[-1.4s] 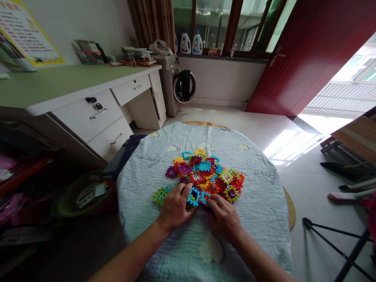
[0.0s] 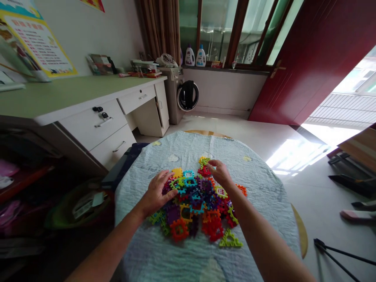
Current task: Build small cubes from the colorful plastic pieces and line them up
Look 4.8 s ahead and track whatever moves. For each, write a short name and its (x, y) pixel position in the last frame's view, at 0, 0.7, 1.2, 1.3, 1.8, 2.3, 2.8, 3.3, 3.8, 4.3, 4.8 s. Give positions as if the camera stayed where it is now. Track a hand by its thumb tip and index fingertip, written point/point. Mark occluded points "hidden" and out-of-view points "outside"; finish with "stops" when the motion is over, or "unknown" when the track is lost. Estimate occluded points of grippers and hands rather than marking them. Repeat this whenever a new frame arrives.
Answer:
pile of colorful plastic pieces: (197, 204) (200, 218) (200, 218) (201, 216) (200, 212) (198, 203) (196, 205) (194, 207) (194, 208) stops
left hand: (176, 189)/(174, 174) (175, 182)/(174, 174) (185, 192)/(182, 177) (187, 213)/(187, 188) (187, 266)/(192, 217) (190, 235)/(188, 207) (177, 188)/(178, 180) (168, 182)/(169, 179) stops
right hand: (206, 166)/(206, 164) (192, 185)/(191, 183) (223, 180)/(223, 176) (221, 179)/(221, 173) (220, 280)/(226, 221) (218, 216)/(226, 197) (219, 199)/(222, 188) (216, 180)/(213, 176) (219, 183)/(217, 179) (187, 173)/(187, 169) (219, 215)/(215, 205)

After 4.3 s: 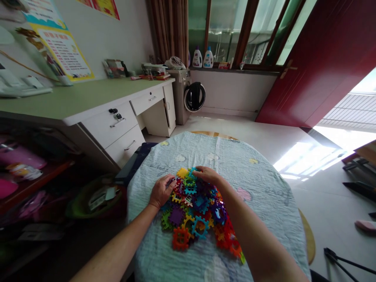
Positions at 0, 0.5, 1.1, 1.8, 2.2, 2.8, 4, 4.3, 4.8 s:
dark purple square frame piece: hidden (201, 203) (201, 203) (201, 203) (201, 203) (201, 203) (197, 199) (239, 187) (249, 191)
dark purple square frame piece: hidden hidden (218, 212) (226, 207) (223, 201) (228, 198) (226, 201) stops
right hand: (193, 172)/(193, 169) (224, 215)/(220, 204) (234, 206)/(231, 203) (228, 212)/(225, 207) (225, 206)/(221, 204) (225, 201)/(227, 192) (203, 208)/(195, 199) (238, 193)/(233, 182) (250, 196)/(246, 185)

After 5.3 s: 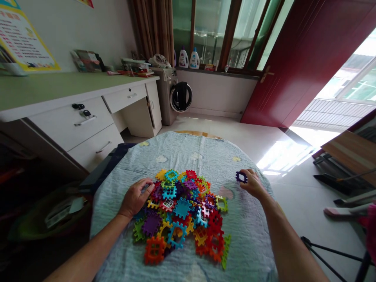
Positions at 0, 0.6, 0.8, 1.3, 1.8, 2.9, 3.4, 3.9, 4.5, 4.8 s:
pile of colorful plastic pieces: (180, 215) (180, 215) (180, 215) (180, 215) (180, 215) (180, 215) (180, 215) (182, 222) stops
left hand: (153, 186)/(153, 185) (153, 186)/(153, 185) (153, 186)/(153, 185) (153, 186)/(153, 185) (153, 186)/(153, 185) (153, 186)/(153, 186) (153, 187)/(154, 186) (180, 172)/(176, 165) (191, 188)/(189, 188) (162, 180)/(163, 178)
right hand: (242, 183)/(238, 173) (241, 183)/(235, 170) (241, 183)/(236, 168) (241, 179)/(240, 168) (236, 176)/(243, 171) (226, 207)/(219, 198) (197, 191)/(195, 178) (197, 206)/(190, 200) (201, 202)/(199, 197) (216, 185)/(216, 181)

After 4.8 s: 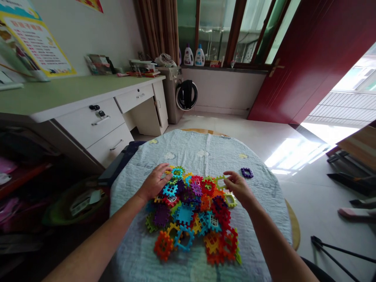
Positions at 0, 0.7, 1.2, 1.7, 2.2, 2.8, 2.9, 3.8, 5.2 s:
lime green window piece: (222, 182) (228, 184) (230, 195) (230, 198) (234, 188) (232, 188) (231, 186) (233, 170) (233, 170)
left hand: (172, 175)/(172, 173) (156, 177)/(156, 178) stops
right hand: (223, 181)/(222, 176) (226, 186)/(228, 180) (227, 202)/(226, 194) (233, 207)/(225, 194) (233, 195)/(231, 181) (231, 194)/(231, 186) (231, 191)/(232, 183) (238, 174)/(232, 164) (235, 177)/(229, 167)

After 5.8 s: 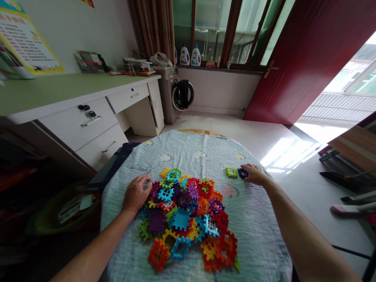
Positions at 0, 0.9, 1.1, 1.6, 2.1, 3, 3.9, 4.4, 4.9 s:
dark purple square frame piece: (216, 206) (216, 206) (216, 206) (216, 206) (216, 206) (216, 205) (235, 201) (235, 200) (234, 204)
right hand: (247, 179)/(240, 167) (233, 178)/(227, 167) (233, 177)/(227, 168) (224, 180)/(220, 168) (204, 204)/(193, 202) (214, 209)/(216, 205) (239, 194)/(238, 190) (233, 203)/(232, 191) (199, 209)/(197, 210)

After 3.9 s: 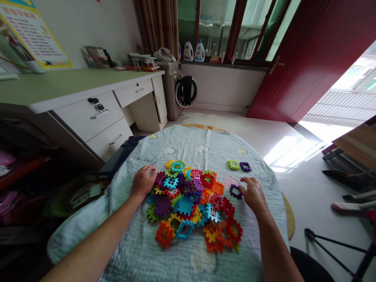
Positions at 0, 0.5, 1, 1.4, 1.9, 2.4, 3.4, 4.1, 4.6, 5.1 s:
dark purple square frame piece: (236, 191) (236, 190) (235, 190) (235, 190) (235, 190) (235, 190) (235, 189) (249, 165) (244, 163) (244, 163)
right hand: (240, 185)/(239, 181) (234, 193)/(234, 183) (202, 196)/(200, 197) (216, 185)/(215, 185) (213, 196)/(212, 194) (214, 189)/(215, 180) (236, 195)/(234, 184) (251, 171)/(247, 162) (248, 171)/(242, 162) (248, 172)/(242, 162)

